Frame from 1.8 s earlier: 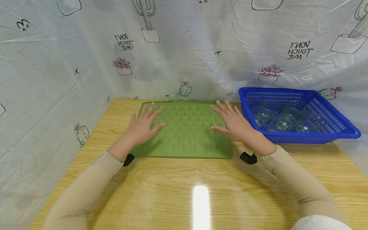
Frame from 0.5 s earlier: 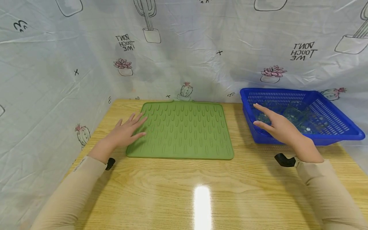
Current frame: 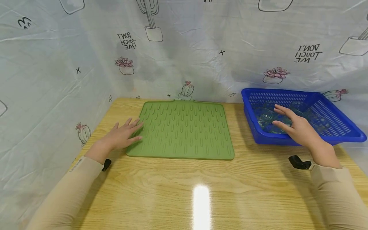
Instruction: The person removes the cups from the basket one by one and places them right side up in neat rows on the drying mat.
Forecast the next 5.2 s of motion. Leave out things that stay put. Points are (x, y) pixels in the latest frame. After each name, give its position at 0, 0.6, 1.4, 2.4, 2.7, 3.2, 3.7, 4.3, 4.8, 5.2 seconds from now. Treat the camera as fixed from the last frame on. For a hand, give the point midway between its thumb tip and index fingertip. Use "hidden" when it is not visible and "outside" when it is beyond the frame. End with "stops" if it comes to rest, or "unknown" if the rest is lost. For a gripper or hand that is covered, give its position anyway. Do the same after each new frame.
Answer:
right hand: (274, 113) (282, 122) (288, 124) (290, 125) (290, 125) (286, 127) unknown

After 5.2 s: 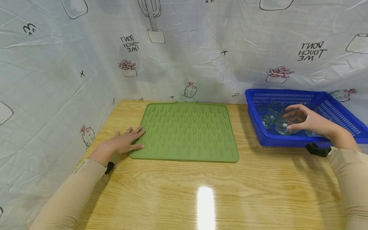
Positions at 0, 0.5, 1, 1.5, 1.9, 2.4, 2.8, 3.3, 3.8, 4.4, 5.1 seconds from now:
clear glass cup: (289, 122) (292, 120) (291, 115) (284, 110) (275, 106) (265, 103) (253, 101) (237, 100) (223, 103) (208, 106) (188, 110)
right hand: (287, 119) (290, 115) (287, 109) (279, 104) (271, 99) (260, 95) (248, 94) (231, 94) (218, 96) (202, 101) (182, 106)

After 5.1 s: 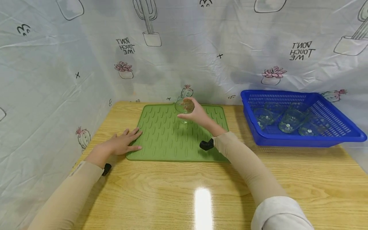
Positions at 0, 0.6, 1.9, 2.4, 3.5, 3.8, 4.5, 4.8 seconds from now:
clear glass cup: (185, 111) (175, 115) (165, 115) stops
right hand: (178, 107) (169, 109) (159, 109) (161, 108) (164, 107) (164, 107) (165, 110) (167, 110)

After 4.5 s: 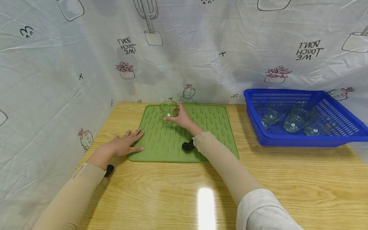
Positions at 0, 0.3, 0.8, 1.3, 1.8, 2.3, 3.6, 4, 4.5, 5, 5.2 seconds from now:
right hand: (167, 110) (169, 110) (176, 109) (186, 109) (203, 114) (222, 112) (274, 109) (278, 115) (277, 119) (274, 119) (271, 119)

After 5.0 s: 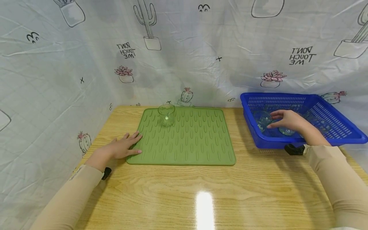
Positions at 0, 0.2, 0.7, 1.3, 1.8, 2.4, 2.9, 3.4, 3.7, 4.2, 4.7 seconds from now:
clear glass cup: (263, 121) (263, 121) (264, 121) (264, 120) (264, 119) (265, 116) (268, 116) (271, 114) (271, 112) (268, 110) (260, 109)
right hand: (269, 121) (266, 120) (261, 118) (261, 119) (262, 116) (266, 110) (267, 111) (271, 109) (270, 107) (265, 104) (257, 102)

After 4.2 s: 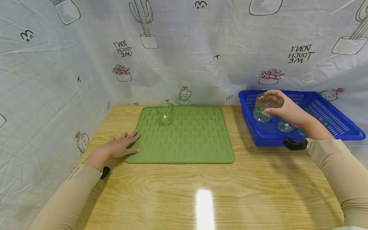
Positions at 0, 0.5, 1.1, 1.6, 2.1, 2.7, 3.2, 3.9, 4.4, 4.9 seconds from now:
clear glass cup: (266, 108) (258, 107) (243, 105) (233, 104) (225, 104) (212, 107) (200, 112) (194, 113) (192, 113) (191, 115)
right hand: (263, 102) (255, 101) (240, 100) (229, 99) (221, 99) (207, 103) (196, 109) (190, 107) (187, 108) (186, 109)

